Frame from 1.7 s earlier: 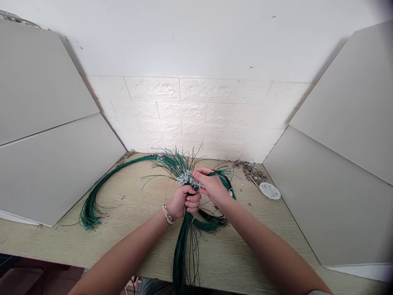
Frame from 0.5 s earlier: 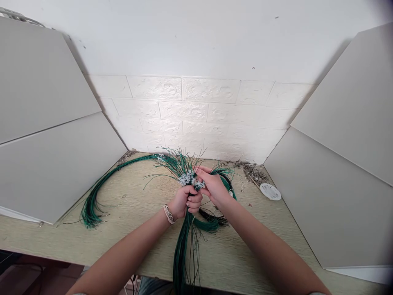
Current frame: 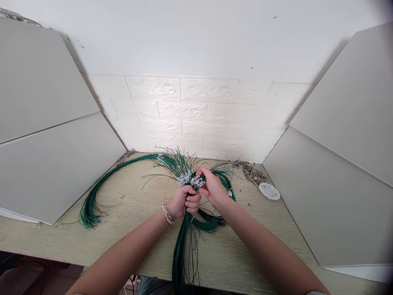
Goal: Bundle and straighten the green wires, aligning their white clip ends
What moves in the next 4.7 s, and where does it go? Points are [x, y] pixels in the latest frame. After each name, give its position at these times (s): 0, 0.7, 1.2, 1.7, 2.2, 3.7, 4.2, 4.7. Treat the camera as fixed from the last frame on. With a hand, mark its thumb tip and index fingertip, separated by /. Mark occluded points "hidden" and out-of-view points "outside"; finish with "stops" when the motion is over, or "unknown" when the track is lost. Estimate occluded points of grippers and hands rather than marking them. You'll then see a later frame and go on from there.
right hand: [201, 166]/[201, 174] [200, 165]/[199, 176] [192, 170]/[191, 172] [195, 168]/[196, 174] [195, 168]/[194, 172] [193, 171]/[193, 172] [193, 171]/[196, 175] [196, 168]/[197, 178]

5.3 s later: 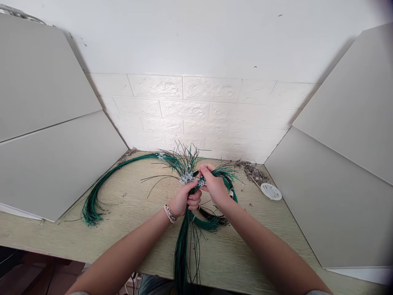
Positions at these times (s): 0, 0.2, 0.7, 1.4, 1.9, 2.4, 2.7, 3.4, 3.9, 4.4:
left hand: [199, 182]/[194, 193] [199, 181]/[195, 194] [189, 175]/[189, 197] stops
right hand: [201, 168]/[198, 171] [201, 172]/[196, 170] [200, 172]/[196, 171] [200, 172]/[196, 170] [200, 172]/[198, 170] [194, 171]/[198, 176] [192, 175]/[201, 178] [193, 174]/[203, 178] [195, 175]/[190, 172] [197, 176]/[191, 172]

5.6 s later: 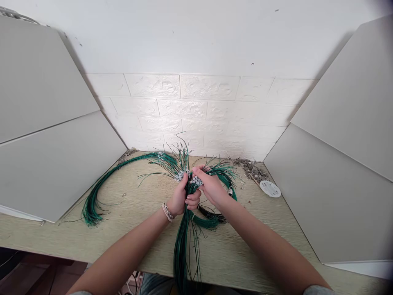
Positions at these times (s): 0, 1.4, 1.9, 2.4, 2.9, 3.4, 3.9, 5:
left hand: [187, 172]/[188, 196] [188, 173]/[189, 198] [189, 173]/[191, 197] [188, 172]/[189, 197] [190, 173]/[191, 197] [194, 174]/[202, 195] [190, 173]/[190, 198] [190, 172]/[203, 194]

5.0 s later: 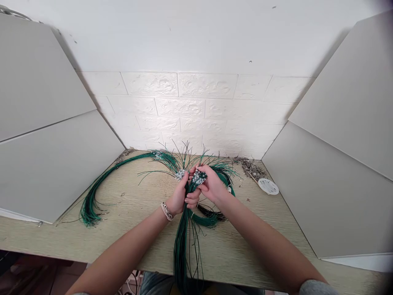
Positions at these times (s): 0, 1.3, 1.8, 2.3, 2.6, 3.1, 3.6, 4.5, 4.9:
left hand: [188, 171]/[201, 193] [188, 171]/[205, 191] [189, 172]/[203, 192] [188, 172]/[190, 196] [188, 172]/[190, 195] [188, 171]/[198, 190] [188, 171]/[191, 194] stops
right hand: [198, 168]/[197, 169] [193, 168]/[193, 170] [191, 170]/[193, 176] [193, 170]/[195, 173] [194, 171]/[194, 172] [191, 171]/[193, 174] [193, 171]/[191, 172] [196, 171]/[198, 175] [197, 172]/[197, 175]

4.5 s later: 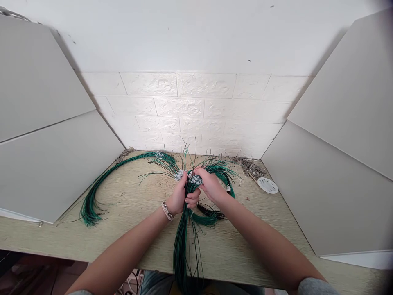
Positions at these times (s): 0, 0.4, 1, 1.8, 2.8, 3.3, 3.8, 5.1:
left hand: [186, 171]/[188, 195] [186, 171]/[190, 195] [185, 171]/[199, 194] [186, 170]/[200, 188] [186, 171]/[196, 192] [189, 172]/[199, 189] [192, 174]/[191, 194] [192, 176]/[203, 194]
right hand: [195, 171]/[198, 175] [196, 171]/[196, 174] [200, 169]/[195, 173] [190, 171]/[190, 174] [191, 171]/[192, 172] [190, 170]/[193, 176] [189, 171]/[186, 171] [189, 171]/[187, 177]

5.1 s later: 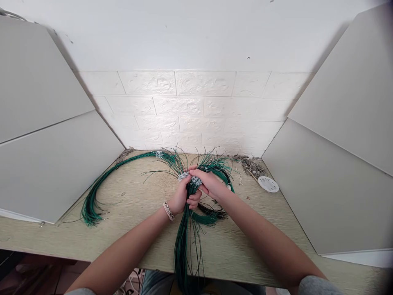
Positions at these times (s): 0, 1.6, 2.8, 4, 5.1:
left hand: [192, 175]/[203, 193] [189, 173]/[198, 189] [193, 174]/[201, 191] [195, 173]/[197, 192] [193, 172]/[195, 189]

